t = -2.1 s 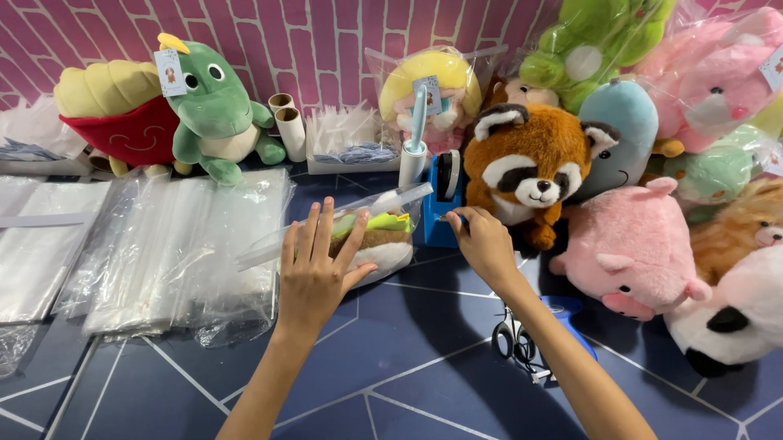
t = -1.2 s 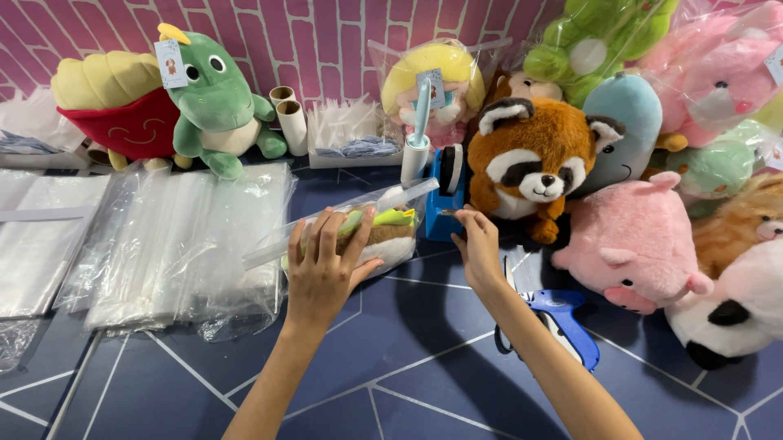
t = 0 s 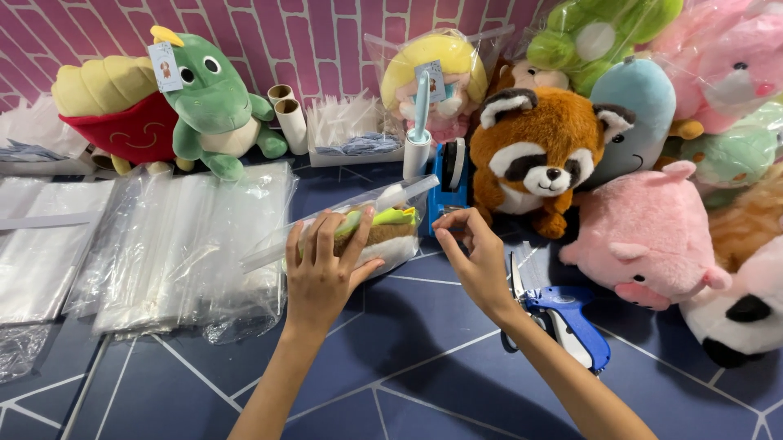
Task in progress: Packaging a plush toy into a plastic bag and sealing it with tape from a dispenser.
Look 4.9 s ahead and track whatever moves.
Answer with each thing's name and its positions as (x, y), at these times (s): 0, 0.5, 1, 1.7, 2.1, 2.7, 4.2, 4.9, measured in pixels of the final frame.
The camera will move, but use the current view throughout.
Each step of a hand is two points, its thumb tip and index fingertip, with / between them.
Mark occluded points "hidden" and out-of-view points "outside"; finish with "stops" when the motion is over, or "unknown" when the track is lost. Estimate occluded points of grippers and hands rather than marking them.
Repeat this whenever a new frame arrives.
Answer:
piece of clear tape: (445, 221) (402, 208) (401, 203) (400, 197) hidden hidden hidden hidden
left hand: (381, 257)/(371, 212) (384, 256)/(371, 214) (386, 256)/(374, 215) (384, 255)/(372, 212) (377, 254)/(368, 213) (381, 263)/(344, 213) (306, 264)/(322, 263) (307, 260)/(323, 258)
right hand: (440, 231)/(443, 229) (397, 221)/(407, 189) (400, 212)/(405, 187) (390, 204)/(402, 174) (403, 220)/(408, 185) (394, 211)/(391, 184) (464, 192)/(460, 193) (464, 228)/(467, 231)

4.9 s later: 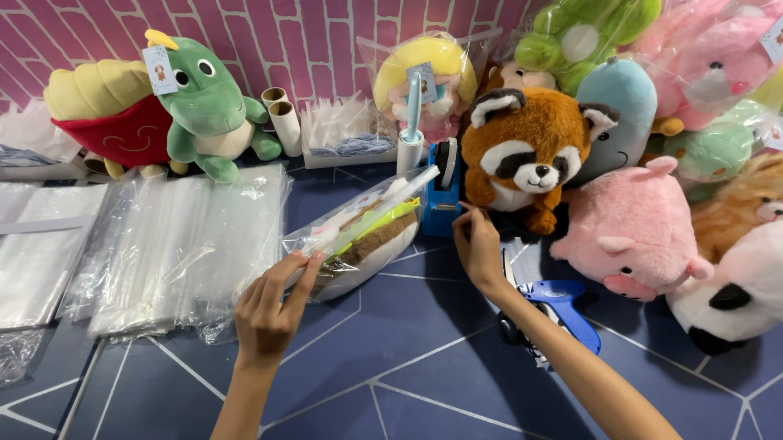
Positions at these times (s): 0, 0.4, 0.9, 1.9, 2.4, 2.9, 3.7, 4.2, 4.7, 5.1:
burger-shaped white plush in clear plastic bag: (357, 242) (372, 232) (371, 229) (373, 226) (371, 228) (367, 227) (378, 227) (376, 227) (343, 196) (350, 174)
piece of clear tape: (460, 215) (421, 234) (365, 240) (354, 246) hidden hidden hidden hidden hidden hidden
left hand: (302, 257)/(318, 254) (336, 260)/(351, 256) (344, 262)/(347, 268) (346, 265)/(345, 267) (344, 262)/(347, 264) (339, 254)/(340, 255) (354, 234)/(311, 197) (357, 255)/(315, 212) (333, 218)/(282, 204) (331, 199)/(289, 181)
right hand: (456, 224)/(459, 228) (422, 237)/(421, 233) (366, 261)/(361, 211) (355, 260)/(351, 214) (356, 257)/(354, 208) (397, 272)/(399, 243) (416, 262)/(425, 219) (430, 234)/(433, 213) (404, 260)/(409, 227) (413, 268)/(411, 241)

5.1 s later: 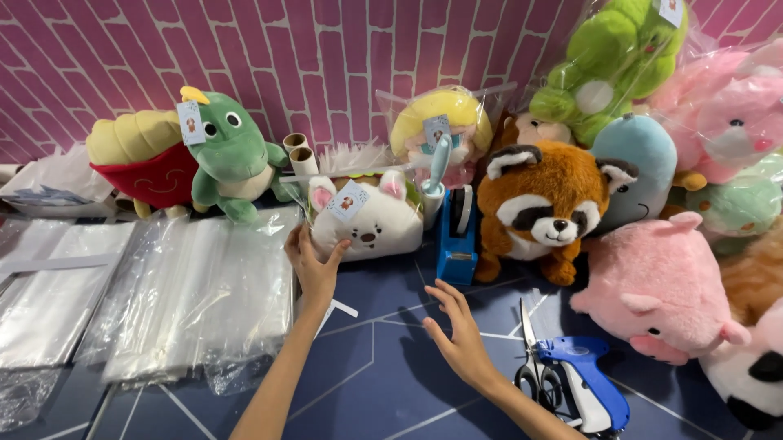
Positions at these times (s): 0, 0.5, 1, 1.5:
left hand: (346, 243)/(307, 223) (348, 244)/(315, 227) (345, 243)/(336, 242) (351, 246)/(332, 236)

